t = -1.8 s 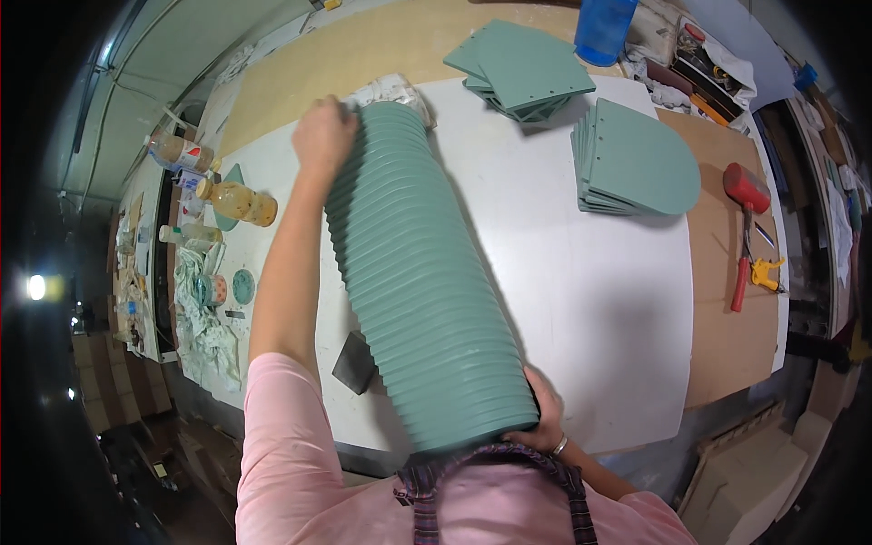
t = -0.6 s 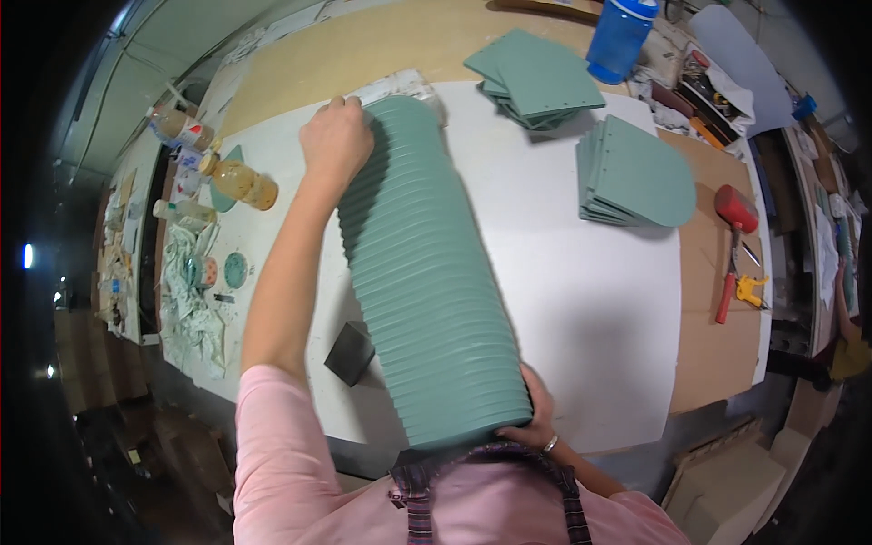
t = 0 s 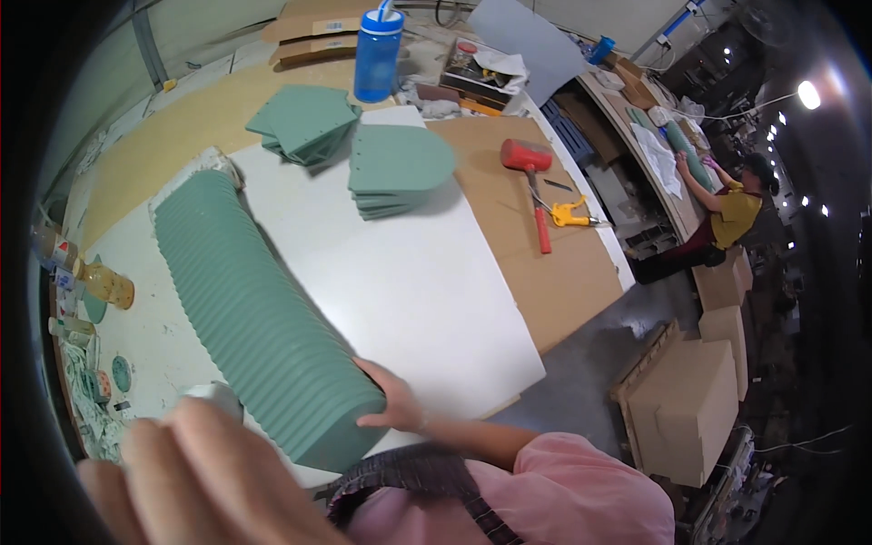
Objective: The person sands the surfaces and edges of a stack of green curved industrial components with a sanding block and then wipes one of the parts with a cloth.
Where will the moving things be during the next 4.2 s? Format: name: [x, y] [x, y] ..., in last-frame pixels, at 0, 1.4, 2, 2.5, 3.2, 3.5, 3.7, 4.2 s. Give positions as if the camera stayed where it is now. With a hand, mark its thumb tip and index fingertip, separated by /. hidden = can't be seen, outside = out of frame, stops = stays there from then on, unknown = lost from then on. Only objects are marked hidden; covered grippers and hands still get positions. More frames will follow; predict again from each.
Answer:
small light-gray sanding block: [211, 401] [187, 211] [173, 189] [193, 186] [173, 197] [174, 187] [170, 203] [177, 197]
left hand: [179, 397]/[193, 435] [185, 222]/[178, 213] [182, 195]/[173, 188] [193, 197]/[182, 191] [167, 208]/[158, 205] [168, 197]/[165, 182] [164, 211]/[169, 193] [171, 205]/[176, 190]
right hand: [361, 420]/[363, 354] [380, 423]/[380, 356] [386, 429]/[389, 365] [387, 432]/[389, 366] [387, 429]/[386, 359] [360, 308]/[352, 278] [273, 200]/[276, 185] [231, 179]/[238, 161]

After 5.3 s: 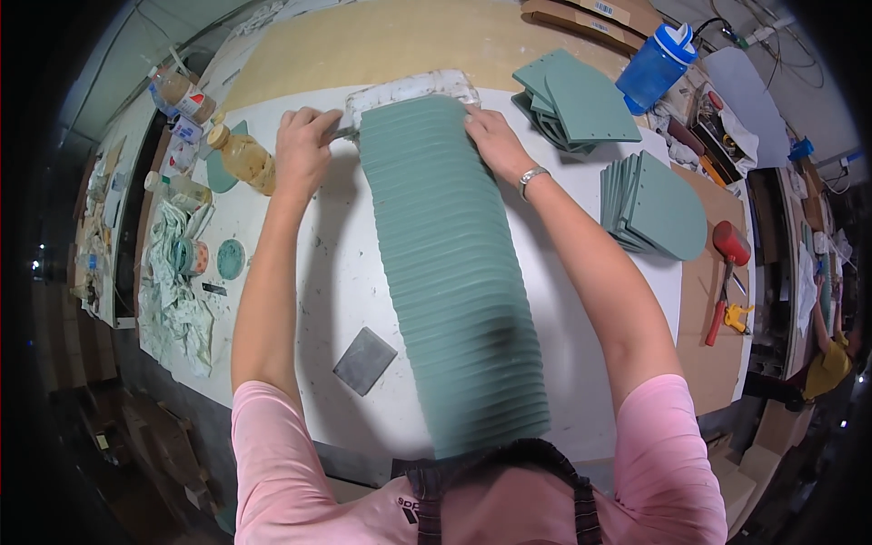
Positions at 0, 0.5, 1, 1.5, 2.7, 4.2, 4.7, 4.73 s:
small light-gray sanding block: [343, 124] [399, 138] [388, 141] [396, 159] [377, 166] [437, 177] [400, 212] [392, 213]
left hand: [332, 131]/[345, 113] [376, 144]/[384, 124] [389, 152]/[381, 137] [385, 170]/[375, 157] [364, 171]/[377, 152] [411, 187]/[423, 168] [386, 217]/[393, 197] [378, 220]/[384, 200]
right hand: [468, 121]/[468, 105] [558, 376]/[555, 297] [519, 442]/[546, 367] [516, 443]/[542, 370] stops

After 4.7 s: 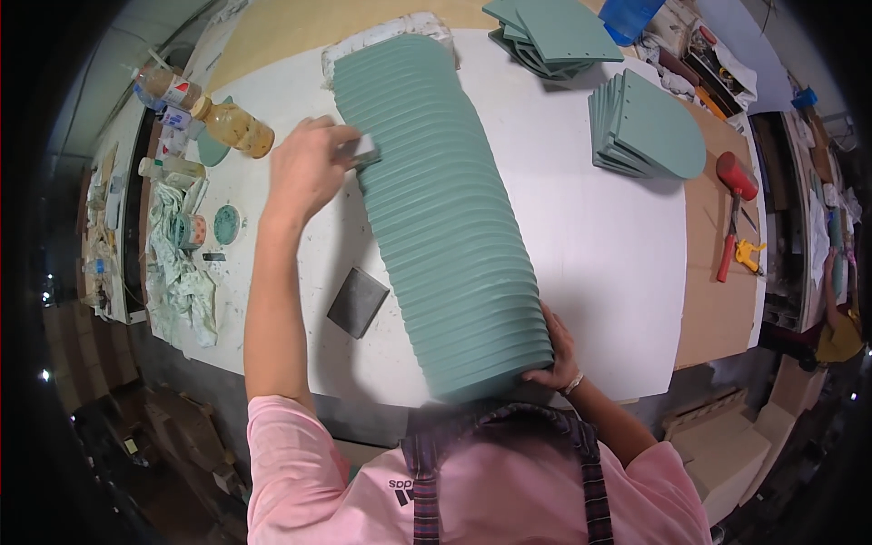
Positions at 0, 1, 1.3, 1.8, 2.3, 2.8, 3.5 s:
small light-gray sanding block: [364, 149] [356, 142] [395, 160] [369, 139] [387, 133] [375, 141] [327, 201]
left hand: [350, 157]/[355, 137] [344, 147]/[354, 130] [371, 175]/[384, 149] [362, 154]/[365, 134] [385, 148]/[371, 136] [369, 154]/[352, 144] [336, 212]/[325, 194]

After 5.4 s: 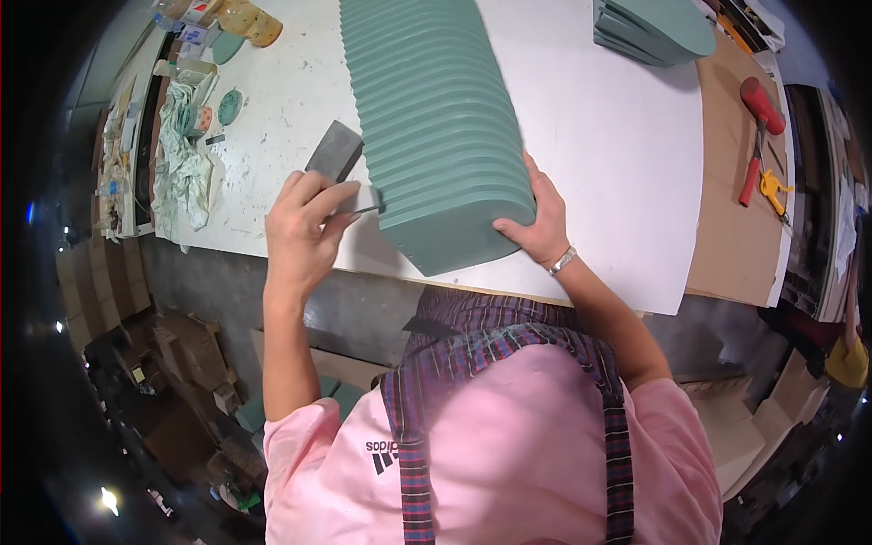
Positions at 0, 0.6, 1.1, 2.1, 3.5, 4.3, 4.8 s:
small light-gray sanding block: [362, 202] [356, 207] [401, 196] [435, 152] [338, 137] [499, 158] [498, 160]
left hand: [358, 215]/[365, 187] [353, 220]/[358, 194] [378, 215]/[384, 190] [414, 171]/[424, 147] [344, 149]/[335, 130] [475, 168]/[490, 149] [464, 163]/[492, 147]
right hand: [486, 223]/[528, 149] [485, 223]/[527, 149] [481, 229]/[528, 147] [474, 230]/[526, 146] stops

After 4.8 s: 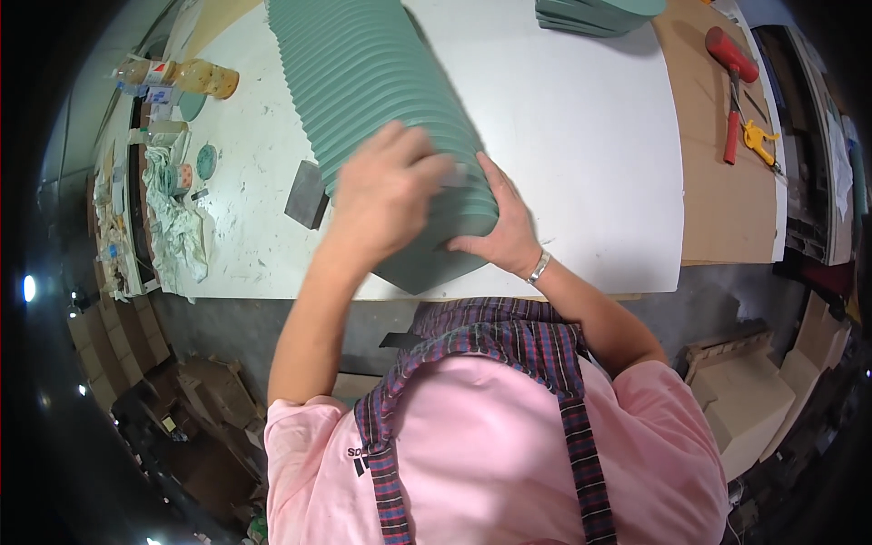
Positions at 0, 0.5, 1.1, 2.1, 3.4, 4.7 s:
small light-gray sanding block: [452, 174] [383, 177] [330, 126] [300, 118] [287, 48] [347, 38]
left hand: [421, 184]/[443, 164] [376, 194]/[388, 165] [327, 143]/[313, 122] [294, 133]/[292, 108] [292, 58]/[281, 49] [340, 51]/[333, 31]
right hand: [449, 246]/[483, 154] [450, 248]/[485, 154] [456, 256]/[492, 160] [462, 260]/[493, 163] unknown

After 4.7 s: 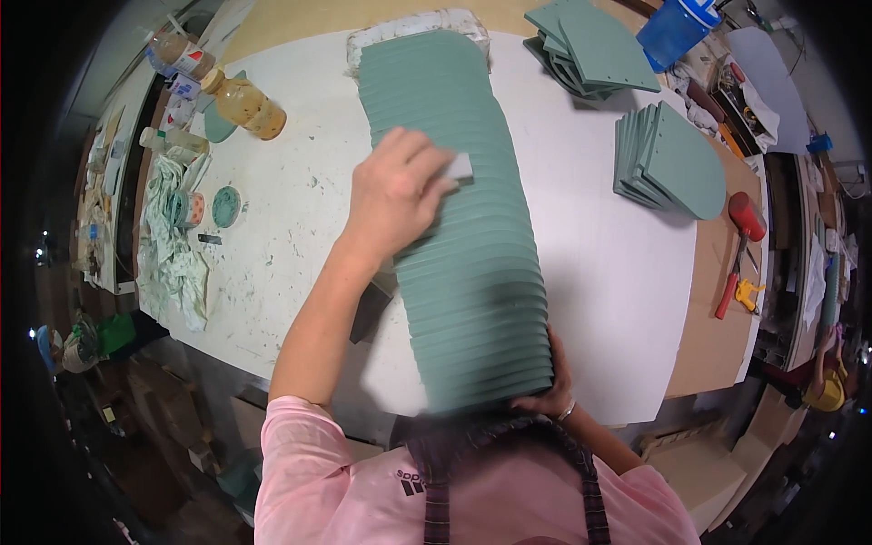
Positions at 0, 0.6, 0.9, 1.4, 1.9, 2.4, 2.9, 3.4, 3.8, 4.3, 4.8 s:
small light-gray sanding block: [456, 168] [392, 65] [377, 46] [415, 54] [384, 56] [404, 36] [420, 34] [352, 50] [224, 212] [229, 220] [229, 220]
white cloth with green stains: [183, 283] [183, 283] [183, 283] [183, 283] [183, 283] [183, 283] [183, 283] [183, 283] [183, 283] [182, 277] [205, 300]
left hand: [442, 177]/[445, 154] [384, 76]/[370, 67] [389, 51]/[370, 48] [396, 60]/[394, 46] [379, 59]/[383, 42] [405, 41]/[405, 29] [400, 42]/[405, 28] [351, 63]/[339, 54] [230, 211]/[216, 208] [201, 285]/[181, 284] [191, 315]/[190, 304]

